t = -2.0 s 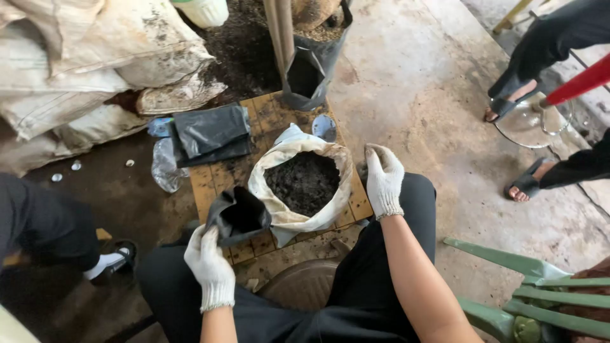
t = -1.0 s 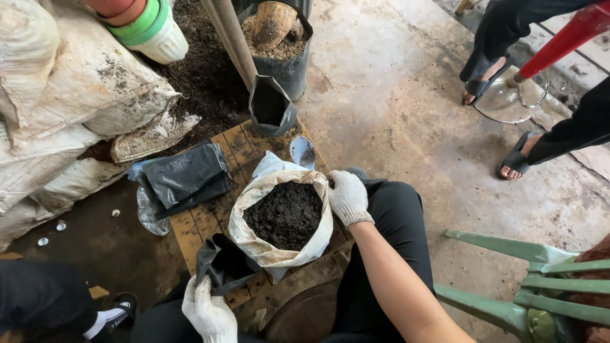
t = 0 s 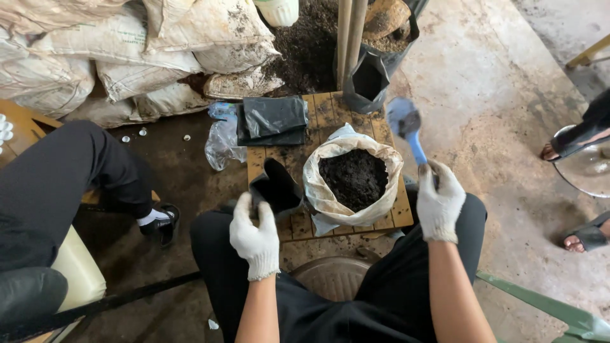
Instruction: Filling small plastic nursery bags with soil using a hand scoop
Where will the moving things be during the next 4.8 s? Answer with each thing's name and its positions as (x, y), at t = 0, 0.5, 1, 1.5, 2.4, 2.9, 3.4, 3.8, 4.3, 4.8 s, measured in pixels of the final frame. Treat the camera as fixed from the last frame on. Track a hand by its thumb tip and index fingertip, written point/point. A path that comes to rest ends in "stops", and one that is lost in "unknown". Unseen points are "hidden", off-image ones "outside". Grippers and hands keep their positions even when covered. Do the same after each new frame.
blue plastic hand scoop: (412, 136) (369, 183) (352, 186) (362, 189) (377, 164) (382, 167) (383, 180) (386, 178) (327, 215) (318, 226)
small open black nursery bag: (276, 189) (284, 182) (288, 186) (284, 205) (291, 195) (295, 198) (292, 193) (297, 204) stops
left hand: (261, 203)/(247, 195) (267, 195)/(254, 188) (275, 200)/(264, 194) (264, 216)/(256, 209) (273, 207)/(267, 201) (276, 206)/(270, 199) (269, 204)/(258, 197) (275, 213)/(265, 205) stops
right hand: (425, 165)/(426, 162) (384, 202)/(386, 196) (361, 200)/(359, 194) (384, 212)/(381, 179) (395, 142)/(388, 164) (400, 155)/(387, 163) (414, 161)/(394, 170) (430, 155)/(402, 167) (354, 205)/(334, 209) (320, 236)/(313, 226)

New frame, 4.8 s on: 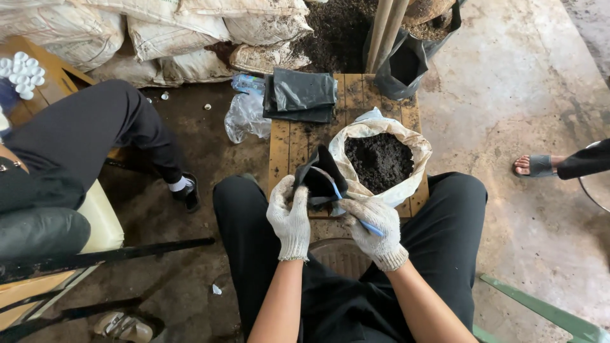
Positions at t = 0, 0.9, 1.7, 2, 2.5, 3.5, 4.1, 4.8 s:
blue plastic hand scoop: (343, 201) (346, 208) (335, 194) (335, 197) (347, 198) (405, 156) (412, 153) (403, 157)
left hand: (302, 184)/(291, 178) (296, 185)/(288, 173) (295, 187)/(288, 175) (294, 186)/(287, 174) (294, 187)/(284, 174) (292, 191)/(277, 175) (281, 183)/(277, 169) (283, 182)/(272, 167)
right hand: (344, 211)/(338, 201) (341, 207)/(336, 202) (327, 201)/(324, 188) (325, 199)/(325, 190) (355, 199)/(349, 197) (438, 145)/(411, 158) (449, 137)/(421, 150) (445, 146)/(416, 155)

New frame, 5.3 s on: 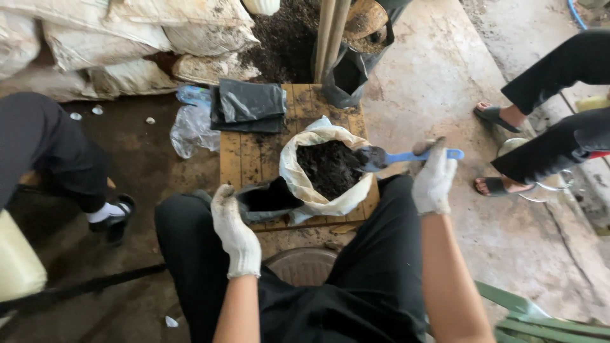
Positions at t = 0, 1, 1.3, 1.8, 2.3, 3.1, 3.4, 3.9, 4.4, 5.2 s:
blue plastic hand scoop: (401, 157) (359, 164) (352, 164) (362, 161) (355, 179) (371, 177) (369, 176) (370, 176) (349, 177) (353, 175)
small open black nursery bag: (267, 200) (266, 200) (265, 202) (270, 199) (272, 205) (261, 185) stops
left hand: (233, 197)/(228, 187) (229, 200)/(224, 190) (223, 206)/(220, 190) (234, 197)/(224, 187) (261, 186)/(237, 157) (251, 160)/(234, 140) (249, 181)/(232, 175) (226, 176)/(224, 171) (200, 176)/(218, 162) (199, 184)/(206, 169)
right hand: (442, 138)/(418, 149) (382, 151)/(362, 161) (359, 172)/(346, 163) (378, 153)/(357, 163) (370, 190)/(351, 185) (395, 186)/(371, 180) (407, 183)/(378, 177) (408, 181)/(378, 176) (381, 172)/(349, 176) (406, 172)/(366, 170)

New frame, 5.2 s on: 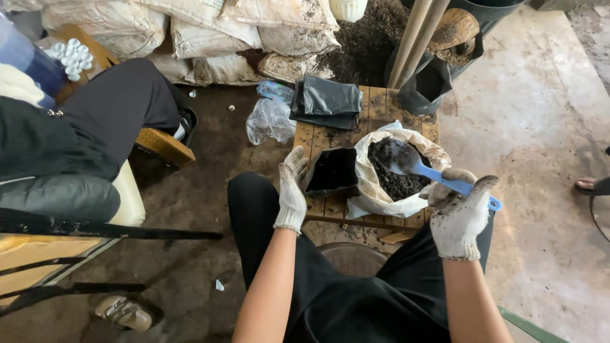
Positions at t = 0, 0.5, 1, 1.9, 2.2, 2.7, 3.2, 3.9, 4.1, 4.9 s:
blue plastic hand scoop: (433, 174) (358, 184) (347, 198) (348, 197) (350, 193) (348, 194) (344, 186) (344, 189) (345, 191) (343, 195)
small open black nursery bag: (331, 171) (331, 171) (334, 182) (331, 183) (332, 183) (333, 183) (332, 184) (326, 184) (322, 188) (326, 189)
left hand: (279, 164)/(285, 152) (275, 157)/(285, 148) (286, 159)/(304, 152) (297, 158)/(308, 156) (300, 157)/(313, 156) (302, 158)/(313, 156) (299, 160)/(310, 161) (301, 162)/(313, 164) (303, 161)/(312, 159) (296, 161)/(309, 159)
right hand: (494, 178)/(448, 171) (377, 200)/(355, 190) (354, 199)/(341, 195) (350, 197)/(347, 191) (353, 191)/(351, 198) (344, 192)/(344, 189) (341, 183)/(344, 190) (339, 188)/(336, 182) (339, 189)/(338, 188) (339, 194)/(338, 191)

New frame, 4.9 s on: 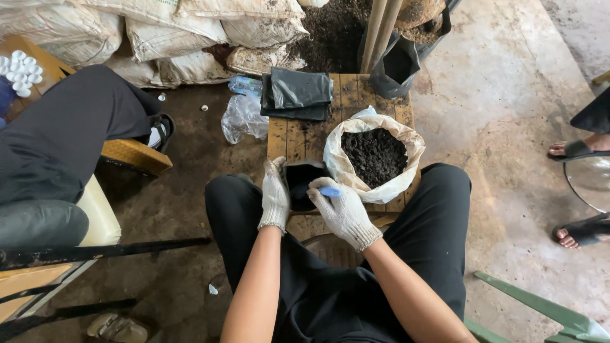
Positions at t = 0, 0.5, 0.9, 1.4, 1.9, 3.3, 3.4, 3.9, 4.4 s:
blue plastic hand scoop: (316, 191) (315, 183) (336, 189) (400, 177) (382, 189) (379, 184) (379, 177) (400, 161) (386, 159)
small open black nursery bag: (304, 184) (300, 184) (308, 186) (309, 182) (310, 184) (317, 175) (317, 173) (310, 181) (309, 181)
left hand: (269, 159)/(284, 155) (267, 159)/(286, 156) (265, 161)/(286, 156) (273, 164)/(271, 148) (282, 160)/(275, 147) (264, 158)/(269, 146) (261, 161)/(267, 148) (270, 156)/(268, 145) (265, 163)/(268, 150)
right hand: (313, 190)/(311, 187) (314, 190)/(312, 189) (349, 188)/(340, 183) (420, 182)/(405, 177) (398, 192)/(386, 187) (392, 182)/(382, 178) (395, 177)/(384, 173) (404, 163)/(397, 151) (387, 173)/(378, 167)

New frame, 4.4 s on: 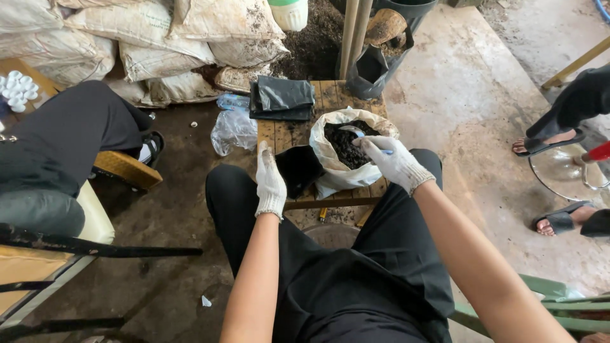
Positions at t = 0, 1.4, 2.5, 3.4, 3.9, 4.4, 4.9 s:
blue plastic hand scoop: (363, 137) (366, 143) (375, 128) (354, 127) (359, 135) (368, 123) (368, 133)
right hand: (365, 148)/(357, 146) (382, 132)/(367, 149) (386, 133)/(387, 132) (355, 130)/(359, 124) (359, 146)/(369, 149) (373, 133)/(374, 133) (371, 128)/(372, 124)

